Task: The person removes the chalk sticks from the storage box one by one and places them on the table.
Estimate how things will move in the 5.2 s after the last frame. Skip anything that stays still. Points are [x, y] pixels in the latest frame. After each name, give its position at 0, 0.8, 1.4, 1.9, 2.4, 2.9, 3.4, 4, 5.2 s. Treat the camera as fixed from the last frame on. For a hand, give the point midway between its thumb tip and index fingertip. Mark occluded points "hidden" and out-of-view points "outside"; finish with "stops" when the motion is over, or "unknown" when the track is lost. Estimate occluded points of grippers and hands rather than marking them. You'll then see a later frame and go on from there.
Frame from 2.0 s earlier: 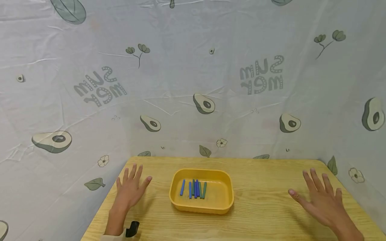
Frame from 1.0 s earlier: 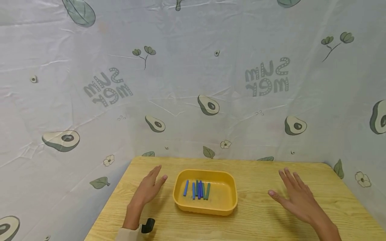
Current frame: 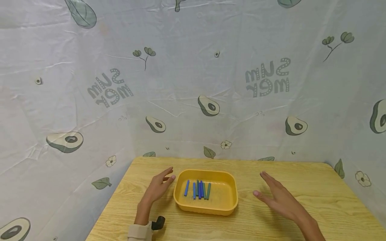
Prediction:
left hand: [178, 171] [180, 174] [182, 175] stops
right hand: [260, 181] [250, 179] [247, 180] [241, 181] [237, 180] [233, 180] [231, 180] [228, 180] [216, 184]

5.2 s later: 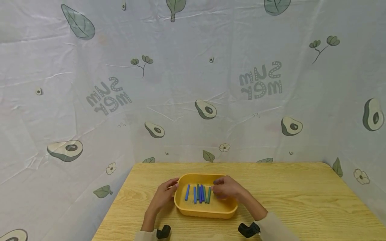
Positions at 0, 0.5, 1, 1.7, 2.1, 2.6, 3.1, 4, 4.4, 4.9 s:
green chalk stick: [209, 195] [209, 195] [209, 195] [209, 196] [210, 196] [208, 196] [208, 192] [212, 188] [216, 187] [220, 186]

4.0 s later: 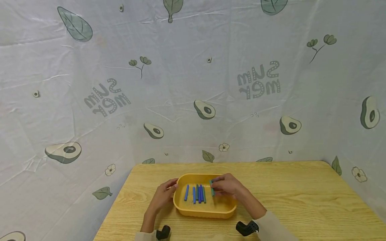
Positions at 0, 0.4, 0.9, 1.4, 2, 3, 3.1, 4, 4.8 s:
green chalk stick: [212, 188] [215, 187] [219, 186] [226, 184] [234, 185] [243, 188] [244, 189] [253, 188] [256, 194]
right hand: [214, 184] [218, 182] [222, 181] [228, 179] [237, 179] [247, 183] [247, 184] [256, 183] [258, 188]

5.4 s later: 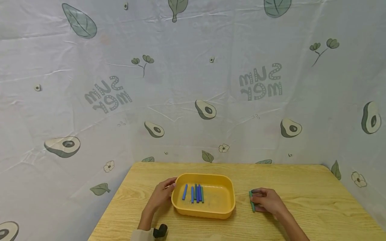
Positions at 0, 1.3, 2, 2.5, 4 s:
right hand: [255, 195] [255, 194] [250, 184] [240, 180] [224, 181]

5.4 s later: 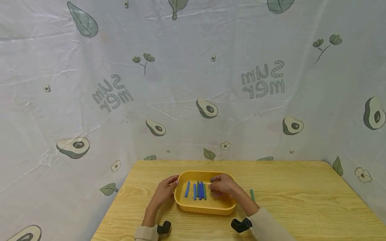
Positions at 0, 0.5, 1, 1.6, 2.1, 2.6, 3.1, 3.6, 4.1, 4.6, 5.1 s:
green chalk stick: [205, 192] [205, 192] [205, 192] [205, 192] [206, 191] [206, 189] [205, 188] [207, 186] [211, 185] [215, 183] [220, 181]
right hand: [213, 185] [210, 185] [208, 188] [208, 190] [209, 191] [209, 190] [209, 187] [211, 185] [214, 183] [217, 181] [223, 179]

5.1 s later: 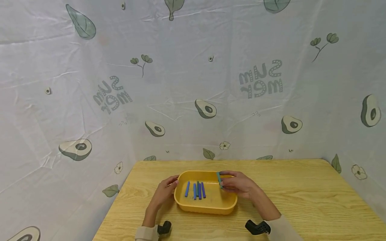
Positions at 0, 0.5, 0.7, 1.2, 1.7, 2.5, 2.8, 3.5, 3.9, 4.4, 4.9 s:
green chalk stick: [220, 180] [225, 179] [228, 180] [234, 181] [240, 186] [251, 188] [253, 189] [255, 192] [255, 193] stops
right hand: [223, 178] [228, 177] [231, 177] [239, 178] [244, 183] [255, 185] [257, 186] [260, 189] [259, 190] stops

